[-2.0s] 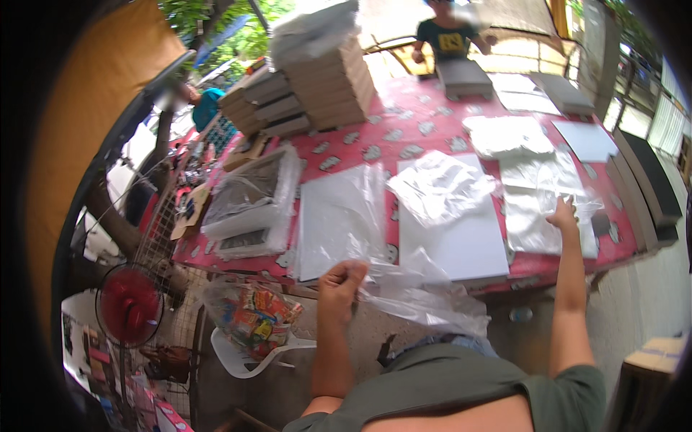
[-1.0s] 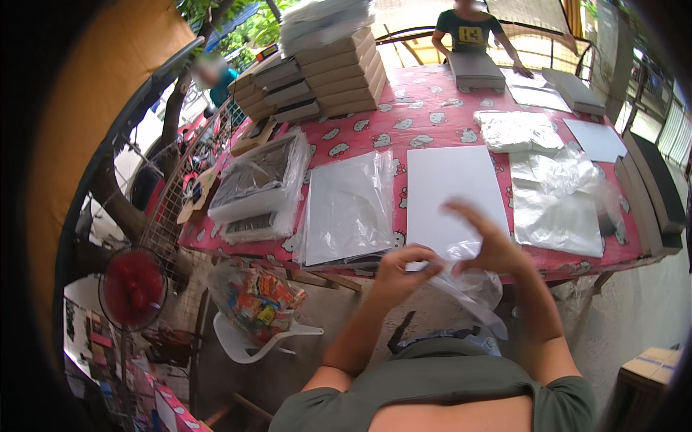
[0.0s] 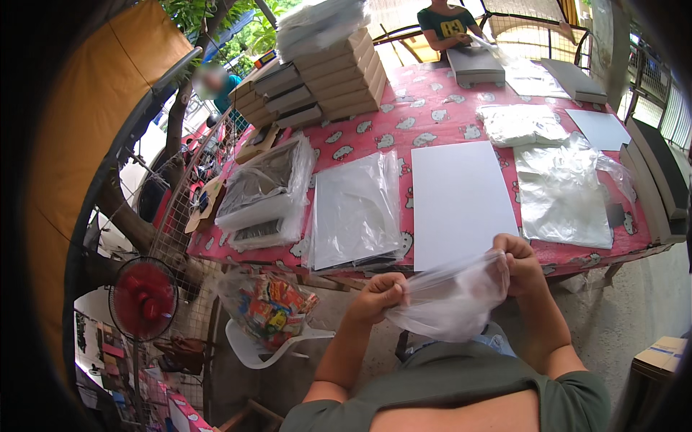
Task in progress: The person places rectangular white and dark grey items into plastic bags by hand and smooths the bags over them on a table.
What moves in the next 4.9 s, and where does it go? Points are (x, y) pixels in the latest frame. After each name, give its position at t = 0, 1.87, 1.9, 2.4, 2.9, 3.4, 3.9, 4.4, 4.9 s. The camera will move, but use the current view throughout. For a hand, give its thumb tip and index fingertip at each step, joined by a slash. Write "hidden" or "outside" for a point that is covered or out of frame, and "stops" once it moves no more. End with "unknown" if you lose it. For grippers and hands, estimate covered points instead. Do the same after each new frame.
clear plastic bag: (452, 299) (248, 392) (245, 395) (242, 404) (252, 401) (277, 344) (469, 322) (476, 279) (465, 318)
white and dark grey board: (462, 203) (462, 203) (462, 203) (462, 203) (462, 203) (462, 203) (462, 203) (462, 203) (462, 246)
left hand: (394, 285)/(402, 294) (192, 410)/(200, 410) (192, 409)/(200, 408) (183, 407)/(188, 407) (186, 393)/(191, 391) (208, 342)/(214, 342) (407, 306)/(404, 305) (417, 254)/(413, 256) (406, 303)/(404, 304)
right hand: (515, 260)/(495, 264) (217, 346)/(220, 350) (214, 344)/(217, 348) (218, 363)/(226, 363) (226, 353)/(230, 358) (286, 290)/(286, 297) (507, 305)/(508, 307) (518, 249)/(523, 249) (519, 299)/(522, 298)

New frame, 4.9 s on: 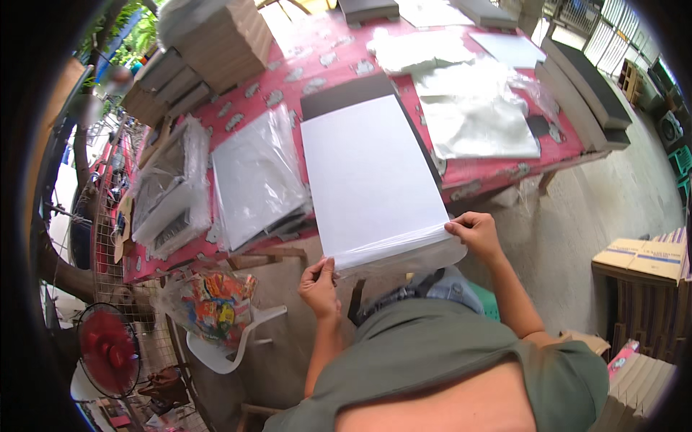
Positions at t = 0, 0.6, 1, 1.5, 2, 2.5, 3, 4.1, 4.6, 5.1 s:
clear plastic bag: (398, 255) (385, 250) (384, 241) (372, 212) (325, 62) (324, 26) (369, 92) (366, 81) (378, 96) (332, 53)
white and dark grey board: (373, 181) (375, 195) (375, 187) (346, 142) (283, 9) outside (360, 26) (365, 30) (360, 54) (326, 36)
left hand: (331, 256)/(329, 257) (315, 242)/(311, 242) (322, 241)/(320, 239) (284, 225)/(261, 202) (153, 107)/(149, 88) (92, 105)/(87, 90) (200, 44)/(201, 52) (253, 90)/(253, 80) (236, 54)/(244, 41) (214, 29)/(204, 20)
right hand: (451, 223)/(454, 221) (448, 205)/(455, 186) (440, 202)/(440, 208) (453, 173)/(449, 159) (473, 7)/outside unknown

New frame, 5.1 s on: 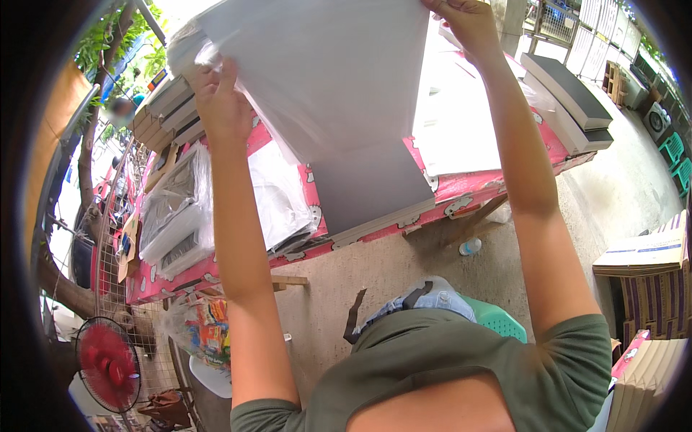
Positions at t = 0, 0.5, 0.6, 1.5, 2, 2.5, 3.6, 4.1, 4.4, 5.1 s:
clear plastic bag: (330, 86) (374, 203) (374, 207) (339, 200) (266, 199) stops
white and dark grey board: (324, 70) (379, 217) (378, 218) (339, 202) (266, 199) stops
clear plastic bag: hidden hidden hidden hidden hidden (470, 146) (382, 190) (364, 239) (344, 258) (375, 323)
left hand: (234, 61)/(224, 52) (319, 265)/(312, 248) (326, 266)/(314, 245) (283, 270)/(280, 270) (255, 245)/(241, 236) (285, 208)/(271, 208) (324, 180)/(348, 163) (374, 273)/(357, 235) (331, 286)/(303, 247) (342, 304)/(356, 291)
right hand: (429, 11)/(430, 3) (452, 233)/(449, 214) (444, 238)/(449, 213) (397, 250)/(398, 230) (298, 220)/(308, 209) (469, 138)/(465, 130) (431, 252)/(428, 246) (366, 249)/(368, 219) (367, 278)/(359, 267) (365, 297)/(373, 289)

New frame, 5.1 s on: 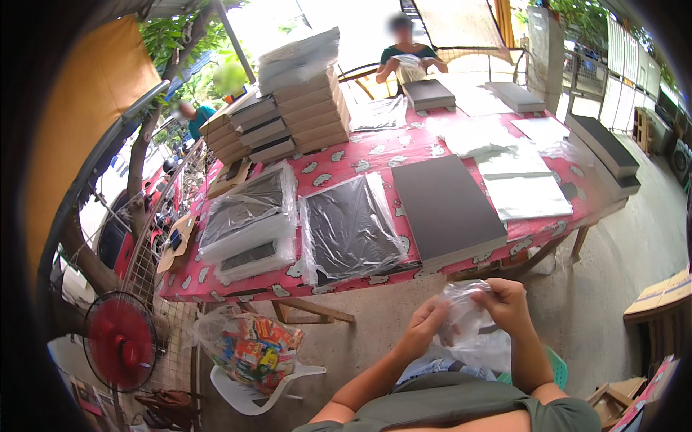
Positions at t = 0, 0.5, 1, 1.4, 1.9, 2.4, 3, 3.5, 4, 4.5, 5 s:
clear plastic bag: (474, 324) (469, 325) (457, 313) (469, 314) (457, 271) (459, 253) (453, 263) (370, 317) (308, 386) (367, 287) (447, 190)
crumpled clear plastic bag: (562, 153) (562, 153) (562, 153) (562, 153) (562, 153) (562, 153) (562, 153) (562, 153) (562, 153) (562, 153) (533, 102)
left hand: (445, 308)/(453, 301) (420, 315)/(420, 307) (421, 301)/(420, 283) (418, 307)/(410, 289) (409, 271)/(405, 262) (422, 242)/(419, 238) (418, 238)/(417, 234) (273, 349)/(279, 342) (212, 416)/(219, 409) (304, 244)/(297, 241) (478, 155)/(467, 133)
right hand: (473, 296)/(477, 292) (497, 243)/(490, 219) (442, 307)/(446, 292) (488, 271)/(494, 267) (499, 260)/(502, 255) (504, 224)/(504, 218) (491, 226)/(490, 223) (399, 281)/(395, 279) (292, 324)/(288, 325) (509, 142)/(514, 129) (530, 137)/(522, 126)

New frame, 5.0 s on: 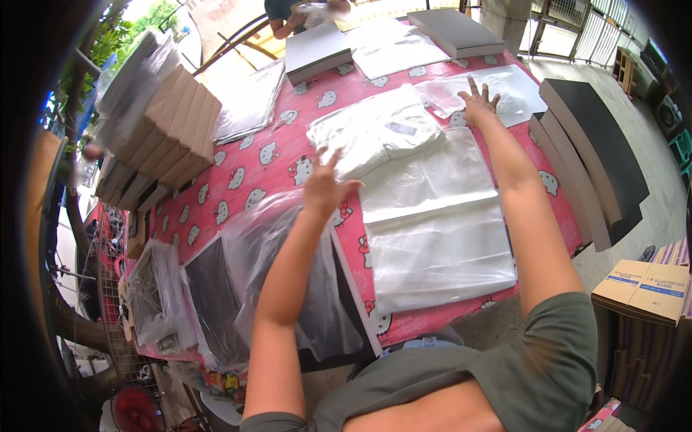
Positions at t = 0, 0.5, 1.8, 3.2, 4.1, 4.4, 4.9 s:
clear plastic bag: (297, 275) (297, 275) (296, 378) (246, 431) (233, 427) (257, 430) (324, 375)
folded pack of plastic bags: (375, 130) (377, 123) (361, 166) stops
left hand: (359, 183)/(336, 147) (350, 141)/(349, 135) (227, 400)/(212, 370) outside outside outside (275, 376)/(274, 374)
right hand: (474, 111)/(460, 90) (475, 121)/(469, 102) (257, 371)/(252, 367) (203, 431)/(204, 428) (179, 427)/(182, 424) (207, 423)/(204, 418) (348, 368)/(354, 359)

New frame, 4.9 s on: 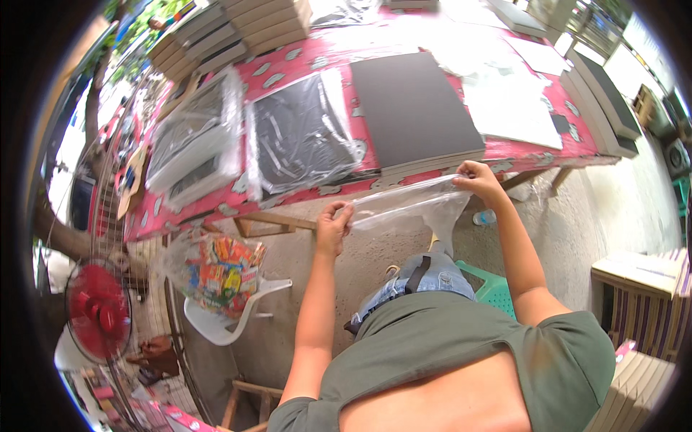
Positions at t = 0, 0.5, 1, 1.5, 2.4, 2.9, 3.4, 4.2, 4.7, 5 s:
clear plastic bag: (409, 207) (442, 169) (442, 227) (439, 218) (459, 133) (443, 109) (325, 55) (299, 130) (317, 122) (309, 119)
white and dark grey board: (413, 110) (413, 110) (424, 154) (418, 160) (381, 45) (416, 70) (296, 32) (299, 130) (317, 122) (309, 119)
left hand: (348, 206)/(345, 206) (383, 159)/(379, 164) (370, 228)/(367, 229) (370, 209)/(365, 205) (325, 128)/(324, 121) (283, 78)/(281, 64) (145, 87)/(171, 65) (258, 180)/(250, 185) (259, 170)/(247, 189) (254, 182)/(242, 197)
right hand: (452, 179)/(454, 175) (477, 144)/(482, 142) (483, 217)/(488, 217) (484, 188)/(489, 179) (525, 108)/(523, 106) (541, 68)/(536, 62) outside (358, 131)/(355, 125) (363, 178)/(351, 175) (395, 147)/(392, 141)

